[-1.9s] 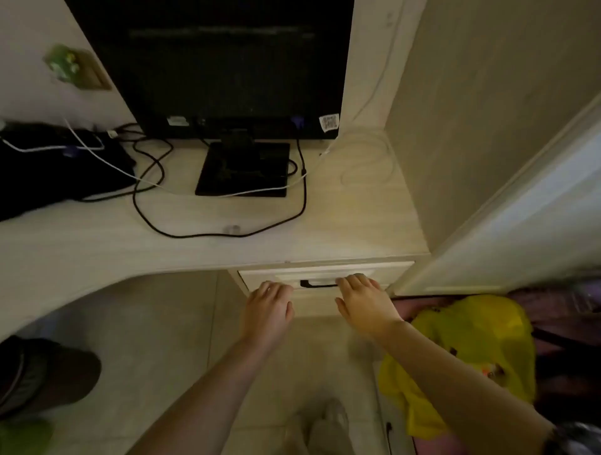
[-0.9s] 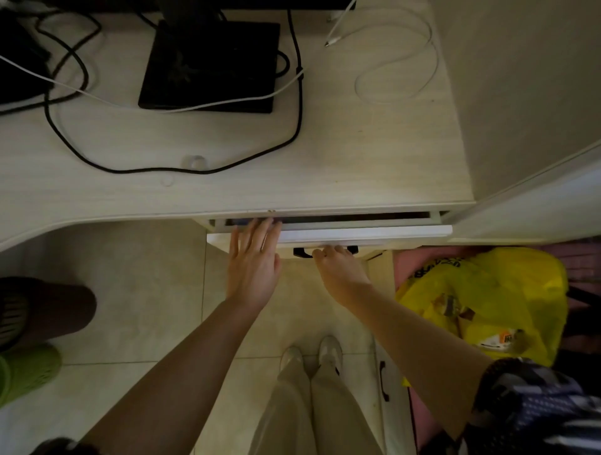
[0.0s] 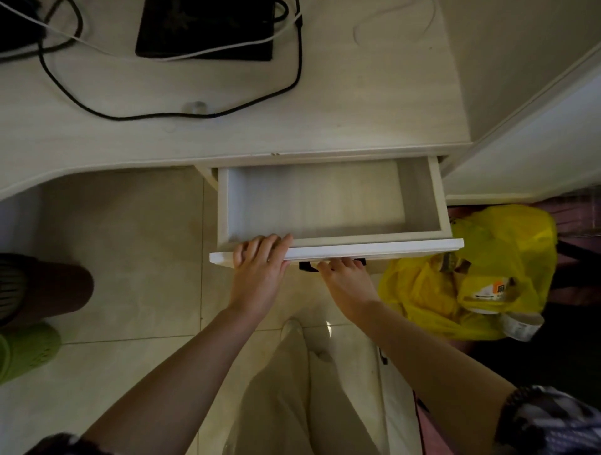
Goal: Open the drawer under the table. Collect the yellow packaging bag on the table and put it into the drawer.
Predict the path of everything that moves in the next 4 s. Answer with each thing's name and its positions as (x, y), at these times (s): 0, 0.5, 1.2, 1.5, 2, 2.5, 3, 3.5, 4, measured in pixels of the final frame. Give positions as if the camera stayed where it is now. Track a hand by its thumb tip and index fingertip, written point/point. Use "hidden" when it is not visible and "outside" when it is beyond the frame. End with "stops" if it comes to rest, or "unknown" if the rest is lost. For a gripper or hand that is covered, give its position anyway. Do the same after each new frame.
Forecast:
white wooden drawer with black handle: (332, 208) (330, 215) (329, 225) (335, 228) (350, 205) (350, 205) (350, 205) hidden hidden
left hand: (286, 261)/(285, 236) (288, 301)/(289, 278) (295, 332)/(294, 308) (288, 336)/(287, 310) (145, 399)/(146, 369) outside outside outside outside
right hand: (336, 283)/(327, 265) (346, 331)/(338, 310) (342, 346)/(333, 323) (326, 354)/(316, 328) (204, 379)/(203, 353) outside outside outside outside

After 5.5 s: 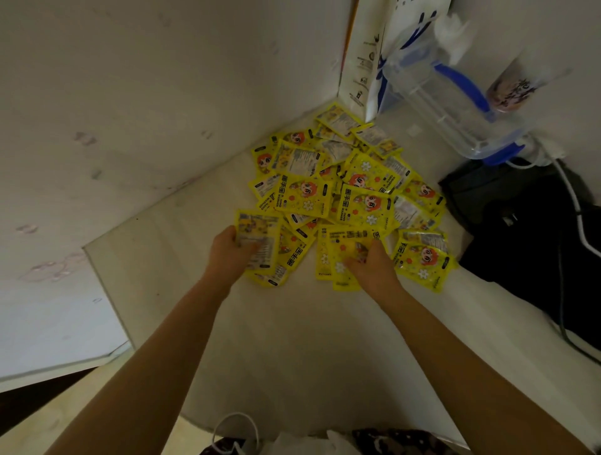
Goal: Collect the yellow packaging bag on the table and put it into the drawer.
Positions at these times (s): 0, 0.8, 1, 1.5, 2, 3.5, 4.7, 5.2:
bunch of yellow packets, label side up: (257, 240) (263, 254) (254, 256) (293, 200) (311, 199) (335, 352) outside outside
bunch of yellow cartoon packets: (352, 255) (332, 266) (345, 280) (378, 220) (366, 210) (419, 392) outside outside
left hand: (260, 242)/(255, 237) (265, 256)/(259, 250) (257, 260)/(247, 245) (295, 202)/(279, 167) (316, 196)/(301, 171) (334, 351)/(330, 337) outside outside
right hand: (344, 255)/(358, 248) (326, 262)/(353, 245) (341, 277)/(350, 263) (375, 224)/(382, 219) (365, 209)/(371, 193) (421, 394)/(428, 382) outside outside

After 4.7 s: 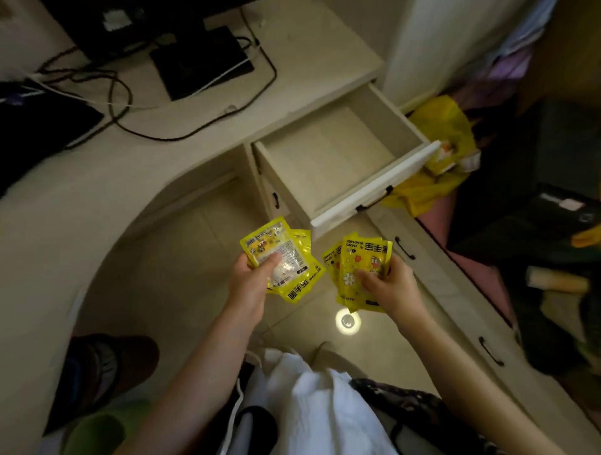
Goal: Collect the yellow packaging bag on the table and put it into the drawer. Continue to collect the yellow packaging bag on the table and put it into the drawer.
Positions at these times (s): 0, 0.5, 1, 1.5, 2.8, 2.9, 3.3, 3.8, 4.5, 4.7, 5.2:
bunch of yellow packets, label side up: (281, 258) (355, 205) (355, 147) (340, 143) (321, 193) (322, 190) (318, 191) (318, 191) (318, 191) (318, 191) hidden
bunch of yellow cartoon packets: (360, 272) (420, 221) (414, 146) (394, 118) (350, 179) (350, 180) (349, 173) (349, 173) (349, 173) (349, 173) hidden
left hand: (282, 258)/(274, 249) (356, 203)/(349, 193) (357, 144)/(351, 136) (344, 138)/(334, 137) (315, 195)/(306, 192) (315, 192)/(304, 193) (327, 184)/(314, 183) (321, 202)/(314, 199) (248, 337)/(238, 334) (201, 353)/(191, 350) (53, 335)/(49, 335)
right hand: (359, 271)/(363, 260) (426, 216)/(431, 208) (419, 132)/(425, 129) (397, 103)/(397, 101) (357, 172)/(353, 169) (358, 171)/(357, 171) (372, 147)/(368, 148) (346, 165)/(337, 165) (266, 274)/(257, 272) (218, 280)/(208, 279) (69, 259)/(69, 258)

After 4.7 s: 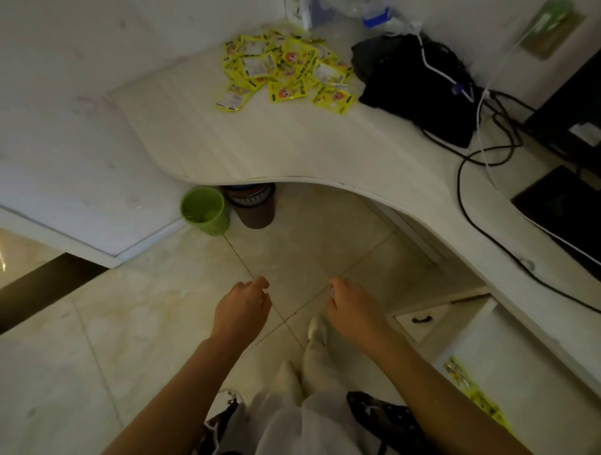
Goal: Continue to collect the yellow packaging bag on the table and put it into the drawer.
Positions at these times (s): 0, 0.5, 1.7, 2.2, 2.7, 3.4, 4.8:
stack of yellow cartoon packets: (286, 91) (286, 91) (286, 91) (295, 104) (288, 111) (241, 85) (252, 70)
stack of yellow cartoon packets: (334, 99) (334, 99) (334, 99) (326, 108) (327, 115) (289, 78) (314, 89)
left hand: (266, 288)/(268, 277) (276, 178)/(276, 174) (287, 94)/(288, 84) (293, 107)/(284, 104) (291, 111)/(275, 99) (247, 89)/(237, 88) (250, 72)/(244, 66)
right hand: (330, 292)/(330, 280) (332, 170)/(332, 168) (330, 88)/(335, 86) (330, 103)/(336, 96) (331, 108)/(336, 101) (291, 73)/(293, 69) (313, 83)/(311, 77)

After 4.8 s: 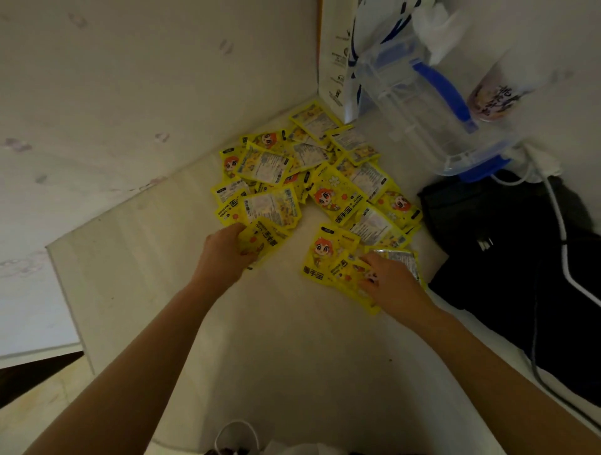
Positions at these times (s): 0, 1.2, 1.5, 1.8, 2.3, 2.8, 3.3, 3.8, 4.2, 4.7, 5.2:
stack of yellow cartoon packets: (260, 239) (279, 215) (278, 226) (270, 240) (269, 292) (320, 432) outside outside outside outside outside
stack of yellow cartoon packets: (359, 277) (389, 277) (393, 284) (397, 313) (378, 416) outside outside outside outside outside outside
left hand: (256, 252)/(247, 234) (279, 221)/(264, 202) (282, 233)/(272, 223) (275, 244)/(261, 234) (280, 295)/(274, 290) (333, 440)/(331, 430) outside outside outside outside outside
right hand: (358, 278)/(356, 253) (391, 273)/(395, 255) (393, 280)/(398, 267) (396, 302)/(407, 296) (386, 396)/(400, 396) outside outside outside outside outside outside

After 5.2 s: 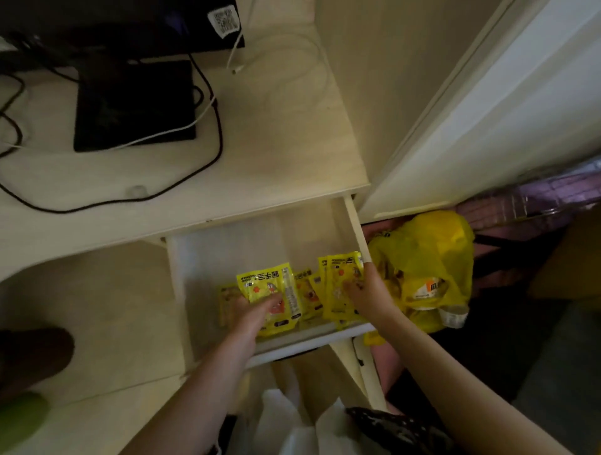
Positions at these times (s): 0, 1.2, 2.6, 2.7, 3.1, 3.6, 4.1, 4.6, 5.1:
stack of yellow cartoon packets: (270, 298) (298, 296) (298, 296) (298, 296) hidden hidden hidden hidden hidden
stack of yellow cartoon packets: (341, 286) (334, 284) (254, 403) (254, 403) hidden hidden hidden hidden hidden
left hand: (281, 290)/(247, 293) (273, 305)/(270, 301) outside outside outside outside outside outside outside
right hand: (347, 279)/(355, 269) (347, 294)/(349, 288) outside outside outside outside outside outside outside

